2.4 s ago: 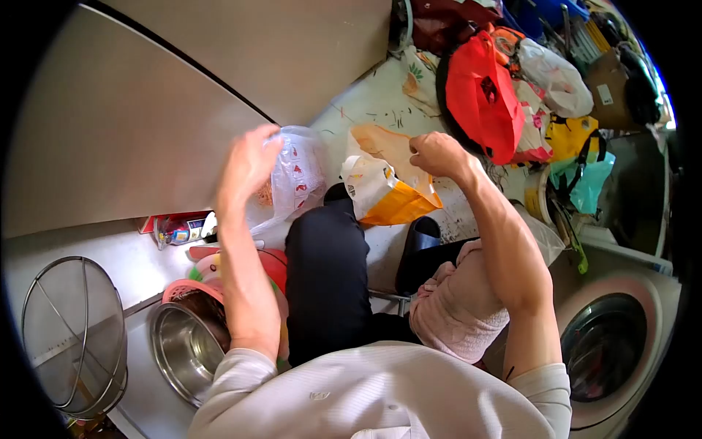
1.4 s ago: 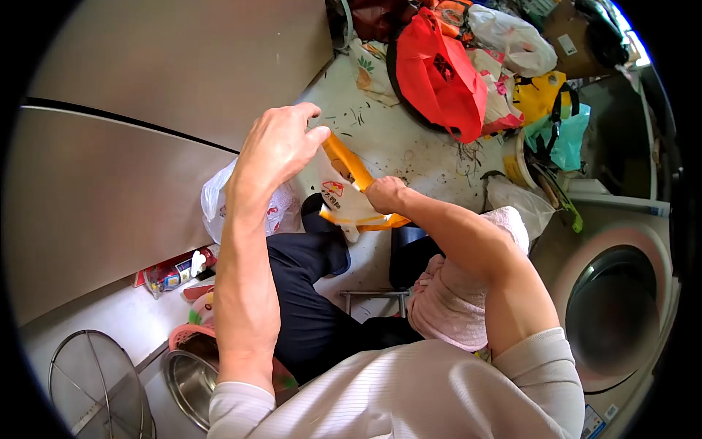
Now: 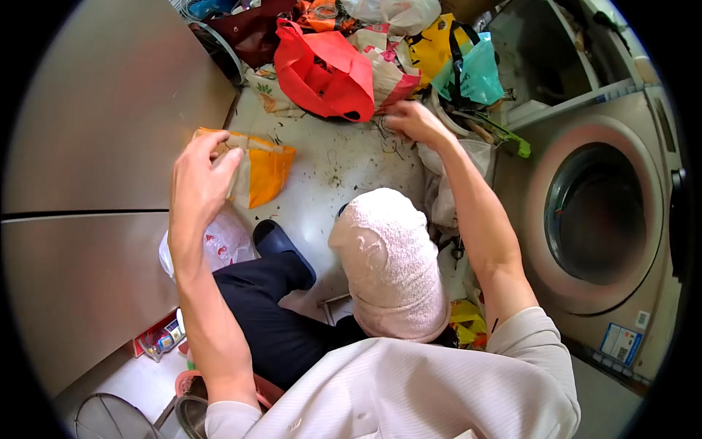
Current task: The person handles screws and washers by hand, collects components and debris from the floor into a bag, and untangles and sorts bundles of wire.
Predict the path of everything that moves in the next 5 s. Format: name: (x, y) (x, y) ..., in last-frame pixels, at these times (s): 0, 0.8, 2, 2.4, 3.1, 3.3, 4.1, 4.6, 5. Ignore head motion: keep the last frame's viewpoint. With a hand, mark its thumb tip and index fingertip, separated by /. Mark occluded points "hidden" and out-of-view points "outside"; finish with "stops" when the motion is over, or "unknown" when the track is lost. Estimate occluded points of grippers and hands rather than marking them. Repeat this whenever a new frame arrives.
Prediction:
thin dark wire loop: (386, 132) (384, 138) (364, 144) outside hidden hidden hidden hidden hidden
left hand: (234, 151)/(222, 134) (268, 174)/(265, 148) (335, 173)/(333, 145) (335, 182)/(331, 155) (292, 209)/(291, 175) (286, 210)/(284, 178) (305, 209)/(305, 175) (293, 206)/(294, 173) unknown
right hand: (386, 119)/(393, 124) (383, 147)/(382, 144) (375, 134)/(376, 137) outside (382, 164)/(391, 158) (372, 150)/(377, 146) (391, 178)/(390, 179) (373, 118)/(379, 112) (366, 169)/(369, 168)

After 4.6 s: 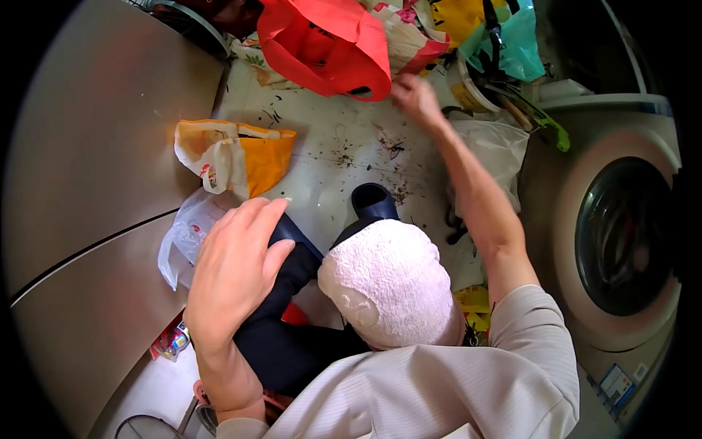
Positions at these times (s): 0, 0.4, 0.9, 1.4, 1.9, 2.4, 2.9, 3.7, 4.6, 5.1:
short red and black wire: (388, 143) (380, 146) (389, 163) (369, 188) (334, 214) (297, 236) (273, 230) (205, 169) (576, 227) hidden
right hand: (388, 93)/(395, 84) (380, 147)/(384, 145) (393, 146)/(391, 148) (379, 146)/(372, 140) (422, 101)/(418, 92) (354, 173)/(349, 172) (328, 178)/(328, 172) (283, 112)/(278, 101) (569, 223)/(570, 215) (501, 144)/(503, 141)

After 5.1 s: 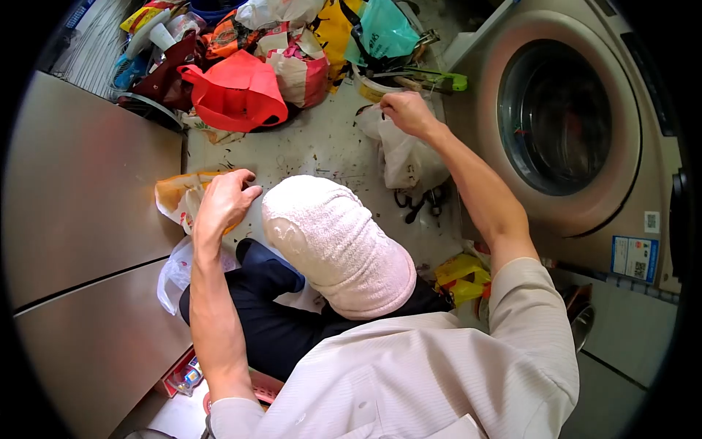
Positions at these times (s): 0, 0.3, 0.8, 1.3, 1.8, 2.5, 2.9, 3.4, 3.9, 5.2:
white sack of scraps: (408, 151) (408, 151) (406, 148) (408, 150) (402, 151) (408, 132) (417, 107) (273, 157) (284, 164) (262, 159)
left hand: (257, 187)/(249, 176) (266, 178)/(260, 167) (266, 184)/(261, 171) (264, 187)/(258, 172) (268, 193)/(262, 178) (263, 187)/(257, 173) (237, 195)/(232, 176) (203, 149)/(217, 175) (231, 158)/(236, 158) (170, 162)/(180, 154)
right hand: (382, 108)/(384, 105) (397, 116)/(397, 116) (393, 125)/(392, 126) (402, 119)/(400, 120) (387, 113)/(389, 111) (401, 77)/(403, 77) outside (233, 190)/(230, 180) (257, 173)/(255, 169) (277, 142)/(270, 135)

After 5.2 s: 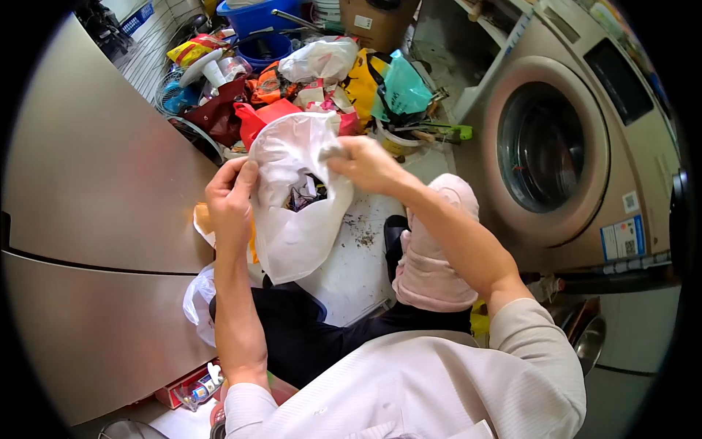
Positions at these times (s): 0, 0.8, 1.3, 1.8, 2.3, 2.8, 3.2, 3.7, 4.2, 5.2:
white sack of scraps: (298, 195) (373, 145) (448, 181) (461, 221) (432, 132) stops
pink towel: (439, 250) (439, 250) (439, 250) (439, 250) (439, 250) (439, 250) (435, 208) (439, 259) (322, 52) (339, 13)
left hand: (253, 163)/(259, 160) (244, 177)/(245, 172) (273, 201)/(270, 196) (288, 218)/(283, 205) (297, 207)/(294, 197) (326, 233)/(326, 223) (325, 192)/(323, 197) (373, 199)/(374, 215) (287, 14)/(334, 28) outside
right hand: (330, 166)/(324, 162) (420, 78)/(422, 69) (492, 156)/(495, 146) (510, 216)/(519, 191) (477, 85)/(480, 78) (424, 84)/(431, 84) (380, 144)/(382, 150) (446, 178)/(454, 188) outside/(277, 45) unknown

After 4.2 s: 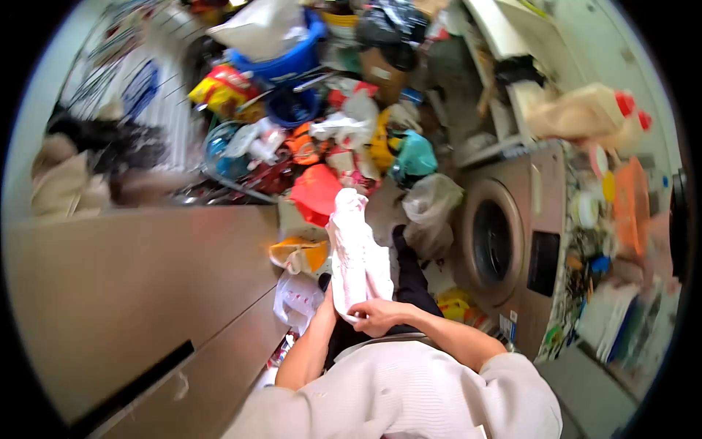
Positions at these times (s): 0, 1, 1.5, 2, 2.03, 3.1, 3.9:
pink towel: (358, 255) (363, 257) (361, 203) (310, 157) (303, 153) (88, 161) (88, 161)
left hand: (341, 260)/(363, 258) (314, 242)/(340, 229) (340, 197)/(354, 193) (285, 156)/(280, 134) (269, 147)/(264, 128) (296, 277)/(294, 280) (341, 210)/(341, 212)
right hand: (357, 329)/(350, 317) (382, 308)/(366, 300) (356, 264)/(351, 253) (395, 210)/(395, 212) (399, 210)/(398, 212) (428, 236)/(427, 238) (435, 186)/(436, 190)

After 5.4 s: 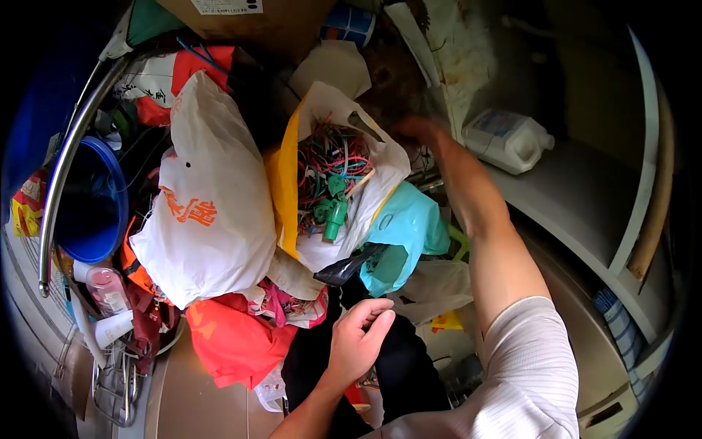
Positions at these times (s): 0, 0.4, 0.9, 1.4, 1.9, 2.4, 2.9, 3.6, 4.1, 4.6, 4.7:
bundle of grey and white wires: hidden (421, 140) (455, 130) (463, 174) (429, 371) (414, 411) outside outside outside outside outside
rusty brown disc: (384, 77) (384, 77) (384, 77) (360, 105) (370, 226) (383, 254) hidden hidden hidden (401, 217) (401, 217)
left hand: (386, 315)/(387, 304) (399, 313)/(401, 305) (388, 324)/(391, 321) (361, 360)/(364, 355) (338, 424)/(359, 362) (404, 400)/(405, 381) outside outside outside outside outside
right hand: (383, 134)/(387, 130) (410, 131)/(415, 134) (471, 127)/(472, 130) (489, 245)/(486, 245) (451, 397)/(449, 393) outside outside outside outside (495, 374)/(459, 368) (501, 282)/(480, 273)

